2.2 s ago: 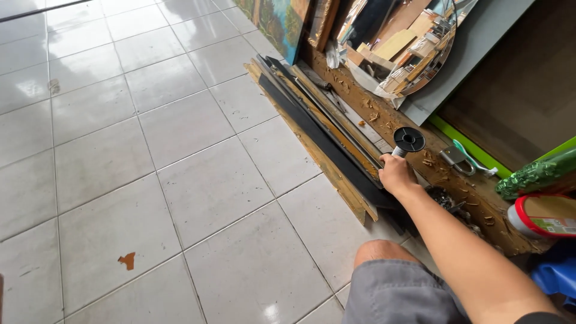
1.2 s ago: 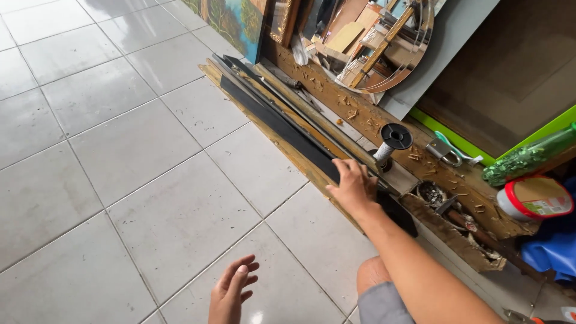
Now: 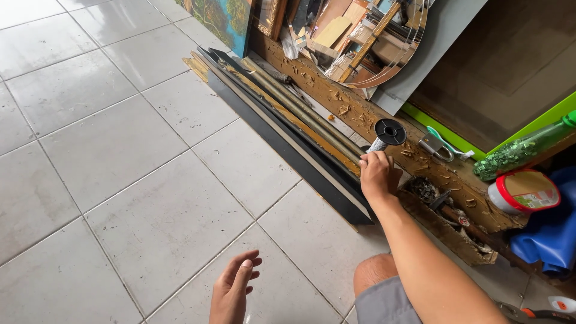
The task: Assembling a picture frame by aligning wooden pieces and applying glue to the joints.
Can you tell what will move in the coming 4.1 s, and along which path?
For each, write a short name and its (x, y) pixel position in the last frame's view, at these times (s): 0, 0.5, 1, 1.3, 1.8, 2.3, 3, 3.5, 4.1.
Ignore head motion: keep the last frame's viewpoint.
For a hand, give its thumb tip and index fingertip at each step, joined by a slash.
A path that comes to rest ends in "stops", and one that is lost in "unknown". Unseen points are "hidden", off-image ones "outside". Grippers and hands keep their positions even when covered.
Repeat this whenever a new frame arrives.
short beige frame piece: (308, 112) (256, 154) (99, 285) (170, 260) (213, 279) (157, 253) (104, 276) (113, 271) (113, 271)
long beige frame piece: (284, 140) (284, 140) (284, 140) (284, 140) (284, 140) (284, 140) (284, 140) (284, 140) (351, 141)
bundle of black and gold frame strips: (288, 138) (288, 138) (288, 138) (288, 138) (288, 138) (288, 138) (288, 138) (296, 144) (297, 150)
left hand: (247, 262)/(259, 254) (224, 252)/(238, 241) (119, 312)/(122, 296) (157, 297)/(165, 287) outside/(192, 275) (157, 284)/(145, 258) (199, 284)/(194, 260) (329, 262)/(330, 237) (342, 192)/(329, 190)
right hand: (362, 163)/(362, 162) (289, 178)/(280, 204) outside (231, 253)/(221, 249) (272, 199)/(277, 208) (265, 222)/(256, 229) (292, 206)/(292, 201) (354, 198)/(343, 191) (348, 203)/(341, 202)

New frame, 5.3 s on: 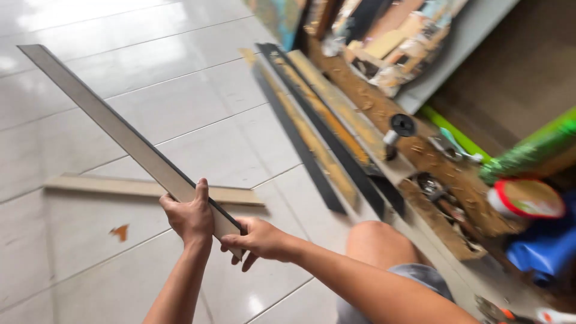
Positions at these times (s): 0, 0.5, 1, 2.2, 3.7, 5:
short beige frame piece: (148, 189) (159, 191) (212, 162) (230, 136) (226, 136) (232, 131)
long beige frame piece: (135, 151) (51, 205) (60, 191) (58, 187) (76, 190) (101, 194)
left hand: (201, 180)/(179, 196) (112, 218)/(108, 227) (148, 207)/(89, 195) (185, 229)/(187, 210) (218, 221)/(209, 197) (332, 135)/(317, 150)
right hand: (223, 240)/(223, 241) (220, 211)/(217, 183) (267, 161)/(262, 148) (235, 186)/(235, 202) (227, 195)/(233, 208) (328, 144)/(333, 156)

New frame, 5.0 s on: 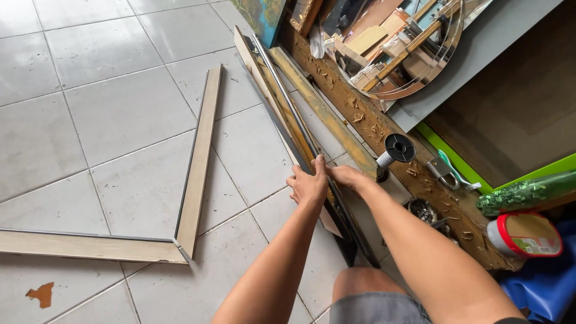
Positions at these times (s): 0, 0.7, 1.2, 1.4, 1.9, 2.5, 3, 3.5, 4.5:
bundle of black and gold frame strips: (299, 144) (195, 165) outside outside outside outside stops
worn yellow wooden strip: (324, 112) (324, 112) (324, 112) (324, 112) (324, 112) (324, 112) (325, 104) (313, 106) outside
left hand: (323, 157)/(304, 172) (182, 151)/(169, 147) outside outside outside outside (256, 188)/(250, 185) (304, 159)/(297, 159) outside
right hand: (317, 166)/(322, 176) (177, 154)/(193, 164) outside outside outside outside (333, 155)/(341, 144) (325, 150)/(338, 141) outside

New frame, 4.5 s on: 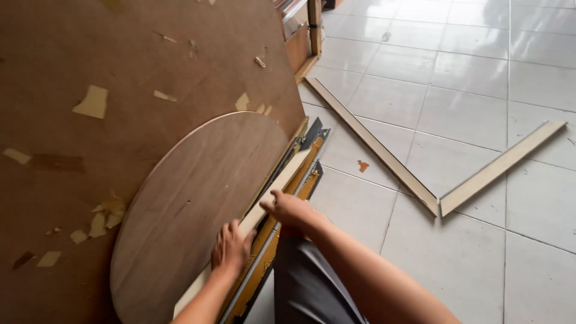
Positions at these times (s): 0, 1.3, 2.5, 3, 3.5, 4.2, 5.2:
left hand: (254, 229)/(241, 223) outside (570, 247)/(567, 234) outside outside outside outside
right hand: (262, 198)/(274, 191) outside outside outside outside outside outside

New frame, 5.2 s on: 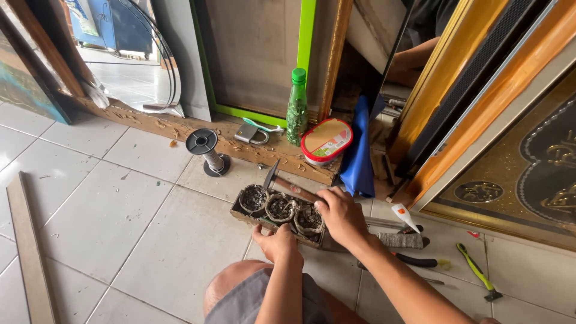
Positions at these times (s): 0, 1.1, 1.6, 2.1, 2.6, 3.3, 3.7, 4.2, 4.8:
hammer with wooden handle: (295, 189) (294, 180) (277, 200) (276, 194) stops
oval tub with red lid: (326, 141) (326, 141) (326, 141) (325, 141) (349, 157) (286, 187) (292, 186) (326, 176) (329, 140)
folded blue sheet: (359, 153) (359, 153) (359, 153) (359, 153) (359, 153) (375, 149) (359, 136) (362, 142) (362, 142)
left hand: (287, 227)/(259, 227) (285, 225)/(259, 218) (285, 217)/(262, 214) (290, 208)/(264, 194) (297, 191)/(303, 185) (281, 193)/(273, 192) (283, 191)/(279, 188) (312, 188)/(311, 172) (290, 183)/(288, 176)
right hand: (317, 202)/(317, 196) (319, 197)/(319, 189) (298, 218)/(296, 204) (307, 163)/(319, 127) (333, 178)/(344, 139) (397, 162)/(396, 151) (362, 152)/(371, 137) (330, 163)/(329, 159) (316, 164)/(326, 148)

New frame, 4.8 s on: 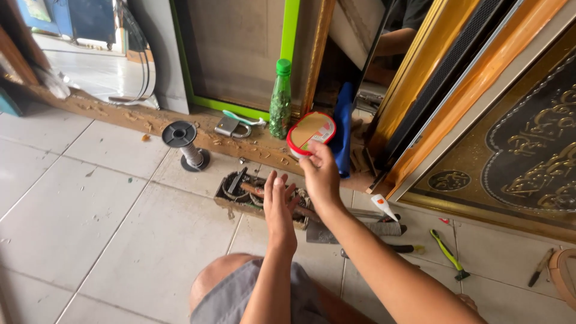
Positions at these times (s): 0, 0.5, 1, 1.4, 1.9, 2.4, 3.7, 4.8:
left hand: (277, 178)/(273, 171) outside outside outside outside outside outside (366, 255)/(369, 235)
right hand: (301, 158)/(310, 142) (91, 304)/(90, 294) outside outside outside outside outside (394, 221)/(392, 210)

